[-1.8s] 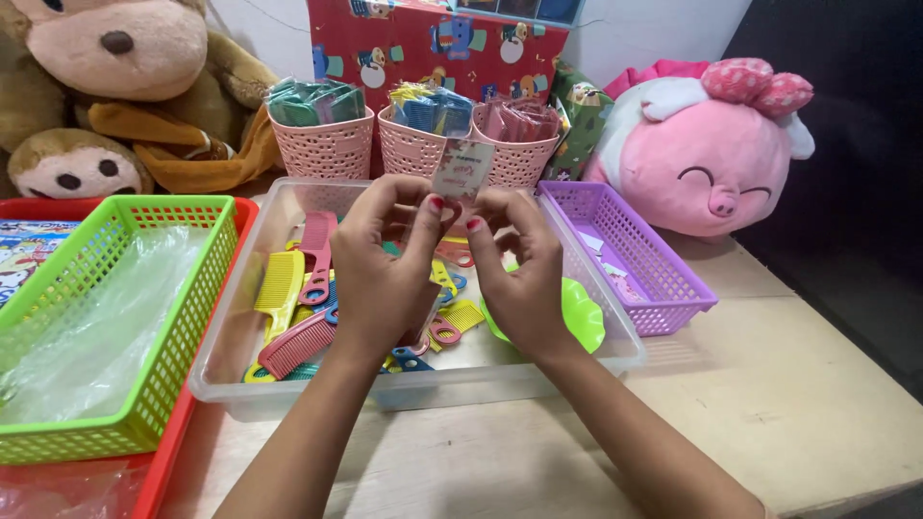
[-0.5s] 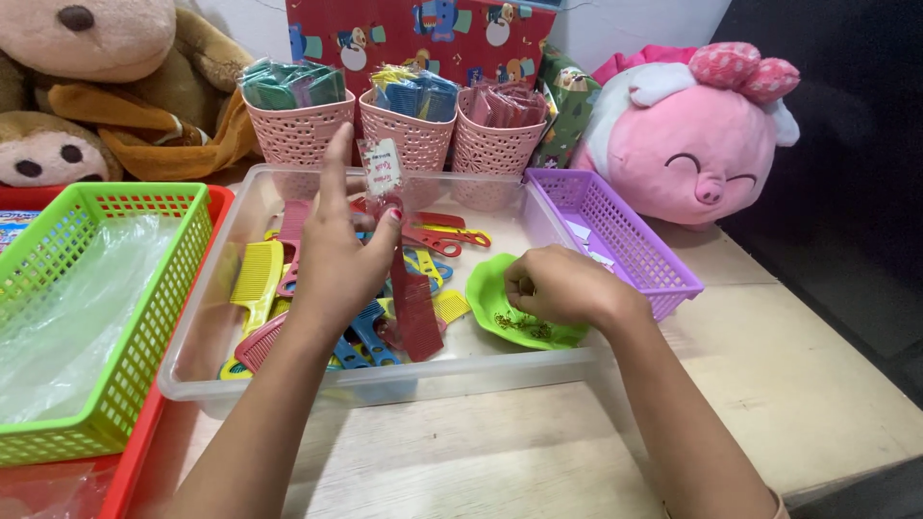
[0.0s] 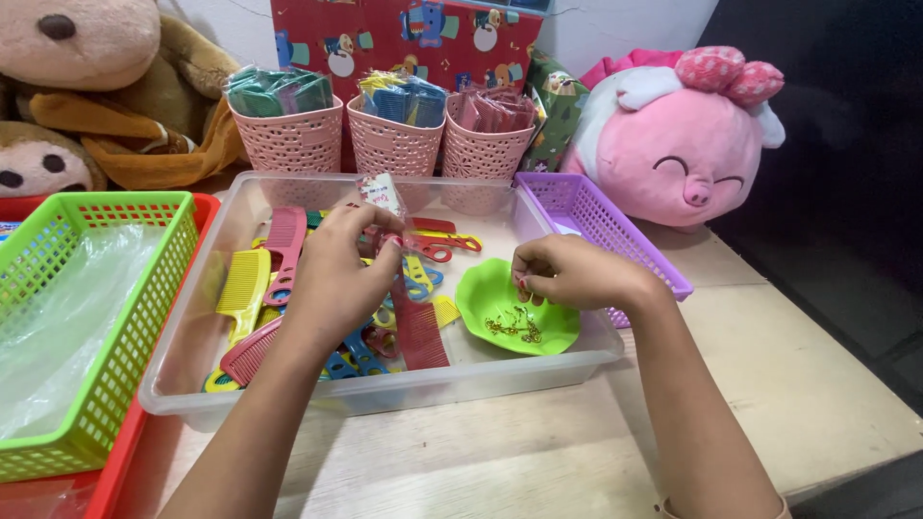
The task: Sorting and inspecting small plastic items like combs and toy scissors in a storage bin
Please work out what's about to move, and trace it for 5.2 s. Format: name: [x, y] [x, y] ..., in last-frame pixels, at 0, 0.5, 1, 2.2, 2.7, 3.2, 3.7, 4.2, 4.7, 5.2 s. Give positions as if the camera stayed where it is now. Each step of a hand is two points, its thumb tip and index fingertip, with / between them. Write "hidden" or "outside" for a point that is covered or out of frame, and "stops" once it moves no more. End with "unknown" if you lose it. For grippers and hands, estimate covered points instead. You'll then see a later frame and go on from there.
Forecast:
left hand: [393, 244]/[405, 228] [399, 245]/[407, 225] [405, 248]/[414, 225] [409, 251]/[423, 232] stops
right hand: [528, 285]/[524, 289] [522, 337]/[504, 317] [516, 322]/[512, 320] [529, 281]/[525, 293] [527, 281]/[519, 290] [526, 291]/[520, 295] [526, 295]/[530, 295] [531, 291]/[527, 295] [526, 290]/[523, 294] [525, 289]/[530, 298]

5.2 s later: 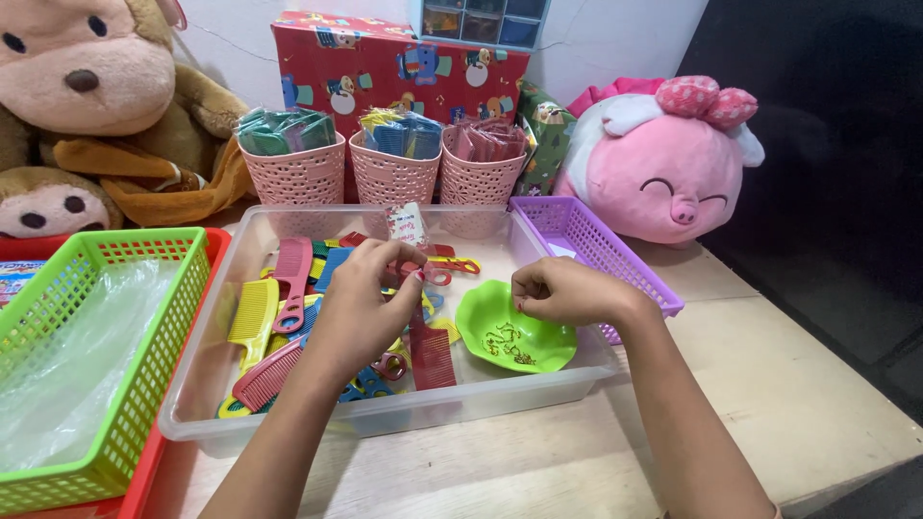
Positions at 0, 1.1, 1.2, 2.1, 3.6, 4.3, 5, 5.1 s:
red comb in clear plastic bag with label card: [423, 310] [430, 312] [430, 312] [429, 319] [409, 225] [416, 281] stops
gold twist tie: [515, 304] [452, 274] [452, 273] [446, 273] [510, 235] [464, 257] stops
left hand: [414, 278]/[424, 262] [445, 281]/[447, 259] [443, 280]/[445, 263] [437, 279]/[433, 277] [403, 229]/[427, 218] [405, 293]/[425, 267] [411, 298]/[435, 277] [410, 299]/[438, 280]
right hand: [522, 309]/[527, 317] [459, 266]/[453, 277] [457, 266]/[452, 278] [447, 268]/[451, 269] [514, 233]/[514, 227] [466, 264]/[459, 253] [468, 268]/[453, 265] [471, 274]/[458, 273]

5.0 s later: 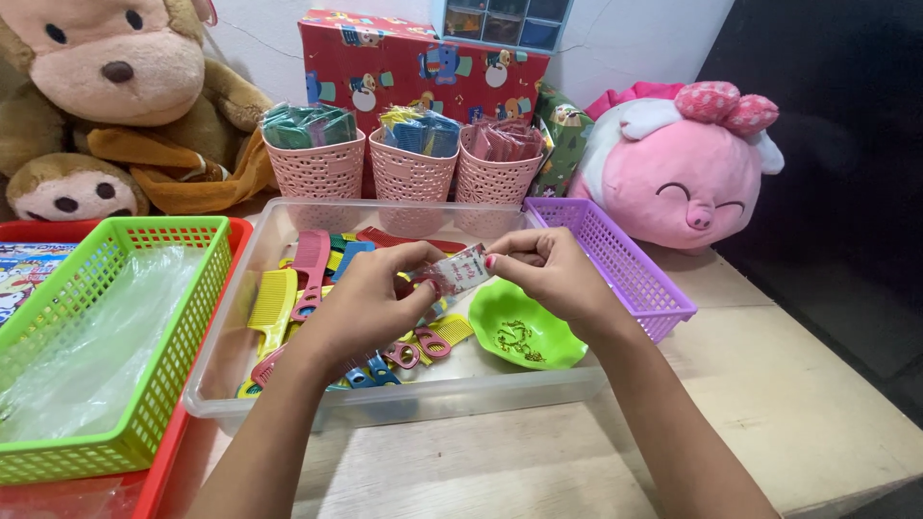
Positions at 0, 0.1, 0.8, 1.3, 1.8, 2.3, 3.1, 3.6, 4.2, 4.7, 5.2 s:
red comb in clear plastic bag with label card: [437, 278] [437, 279] [445, 287] [436, 276] [442, 282] [444, 298] [458, 273] [461, 282] [453, 295] [448, 302] [449, 304]
gold twist tie: [485, 257] [483, 259] [466, 268] [472, 262] [462, 269] [461, 286] [493, 229] hidden hidden hidden hidden
left hand: [428, 291]/[452, 272] [427, 292]/[454, 274] [433, 284]/[459, 275] [427, 272]/[448, 267] [433, 274]/[454, 266] [442, 282]/[461, 279] [426, 248]/[436, 240] [431, 255]/[441, 249] [443, 240]/[445, 241] [449, 238]/[447, 241] [445, 266]/[436, 267]
right hand: [485, 263]/[470, 260] [488, 269]/[475, 268] [474, 280]/[465, 275] [482, 261]/[455, 252] [478, 272]/[454, 272] [463, 295]/[445, 310] [513, 219]/[496, 223] [506, 225]/[496, 219] [482, 238]/[480, 234] [486, 242]/[483, 245] [476, 266]/[478, 269]

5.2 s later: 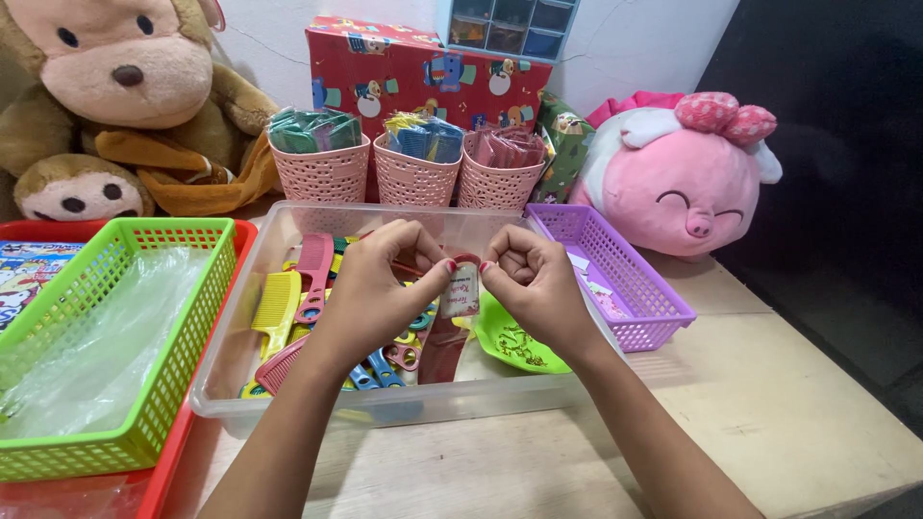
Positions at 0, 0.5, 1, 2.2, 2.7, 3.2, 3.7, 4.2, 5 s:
red comb in clear plastic bag with label card: [453, 307] [448, 300] [469, 301] [464, 300] [456, 300] [469, 314] [464, 315] [449, 316] [392, 281]
left hand: [450, 269]/[441, 270] [435, 280]/[431, 279] [454, 249]/[457, 244] [452, 238]/[451, 241] [454, 233]/[453, 239] [471, 249]/[475, 257] [466, 246]/[473, 249] [469, 257]/[470, 260] [428, 277]/[414, 290]
right hand: [480, 270]/[482, 273] [469, 281]/[469, 281] [495, 238]/[495, 239] [505, 235]/[502, 233] [508, 236]/[505, 236] [496, 247]/[495, 250] [467, 253]/[471, 257] [475, 248]/[473, 254] [428, 284]/[418, 246]

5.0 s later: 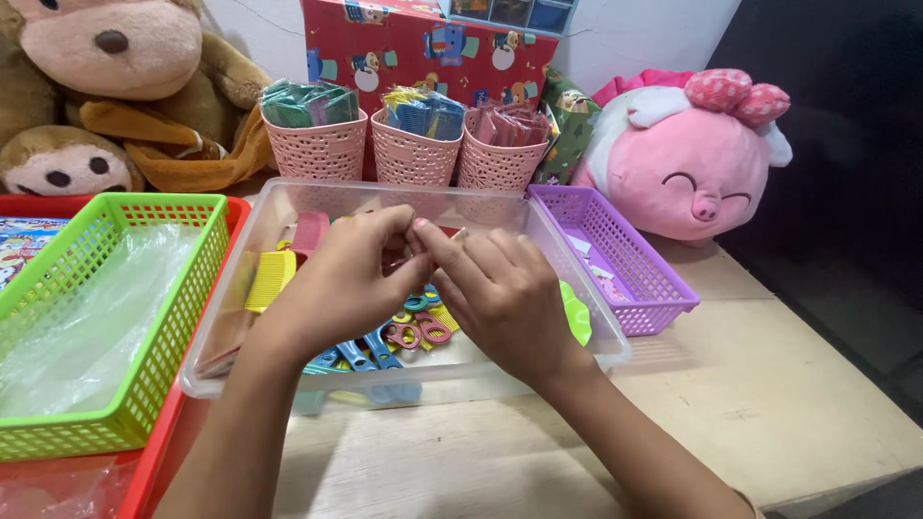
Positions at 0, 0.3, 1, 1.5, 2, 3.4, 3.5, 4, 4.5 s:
red comb in clear plastic bag with label card: [392, 262] [192, 348] [247, 345] [481, 261] [245, 349] [324, 327] [435, 270] stops
left hand: [430, 259]/[415, 271] [407, 283]/[391, 291] [441, 293]/[441, 292] [476, 250]/[471, 251] [420, 248]/[417, 256] [468, 260]/[465, 264] [459, 255]/[459, 257] [452, 263]/[458, 260] [453, 263]/[457, 259]
right hand: [430, 266]/[420, 225] [420, 282]/[406, 255] [443, 287]/[464, 302] [487, 240]/[491, 264] [458, 248]/[430, 235] [480, 256]/[484, 272] [487, 229]/[485, 253] [510, 233]/[515, 243] [507, 240]/[499, 243]

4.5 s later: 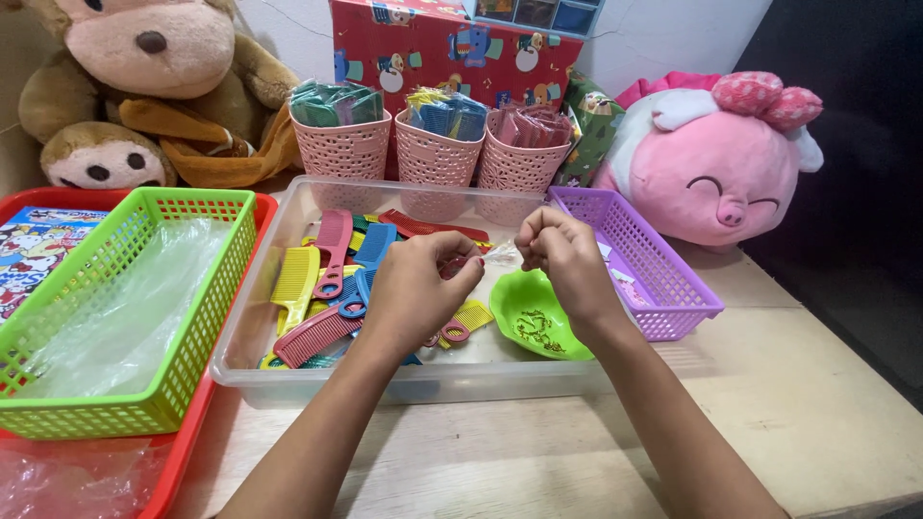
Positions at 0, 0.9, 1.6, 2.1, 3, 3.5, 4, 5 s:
red comb in clear plastic bag with label card: [454, 265] [444, 259] [439, 254] [466, 277] [449, 312] [365, 329] [392, 312] [439, 307]
gold twist tie: [487, 251] [481, 254] [473, 252] [505, 276] [509, 283] [499, 264] [495, 258] [488, 244]
left hand: [477, 263]/[481, 260] [461, 251]/[467, 252] [461, 246]/[470, 242] [498, 276]/[509, 268] [505, 283]/[513, 276] [494, 272]/[492, 271] [505, 275]/[509, 277] [485, 250]/[487, 251]
right hand: [532, 242]/[523, 244] [494, 245]/[494, 209] [476, 264]/[506, 201] [514, 287]/[521, 205] [516, 293]/[508, 218] [508, 275]/[493, 239] [515, 259]/[510, 281] [490, 244]/[481, 235]

